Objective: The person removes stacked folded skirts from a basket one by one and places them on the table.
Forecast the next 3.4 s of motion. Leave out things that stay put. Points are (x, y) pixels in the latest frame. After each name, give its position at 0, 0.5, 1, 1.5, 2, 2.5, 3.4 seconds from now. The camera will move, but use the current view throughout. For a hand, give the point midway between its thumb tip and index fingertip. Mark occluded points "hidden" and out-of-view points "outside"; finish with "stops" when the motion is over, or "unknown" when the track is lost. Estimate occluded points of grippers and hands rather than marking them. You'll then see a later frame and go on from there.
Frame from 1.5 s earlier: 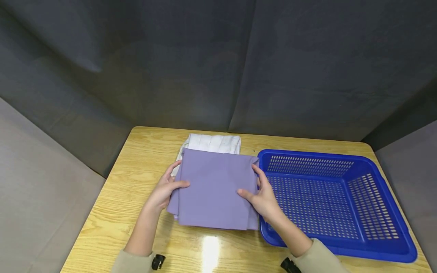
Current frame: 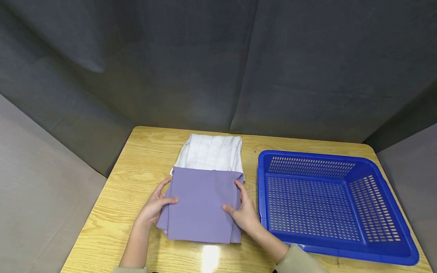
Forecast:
folded purple skirt: (201, 206) (199, 210) (198, 213) (196, 215) stops
left hand: (183, 187) (182, 191) (181, 195) (181, 197) (179, 198) stops
right hand: (235, 191) (233, 195) (231, 200) (229, 202) (227, 204) stops

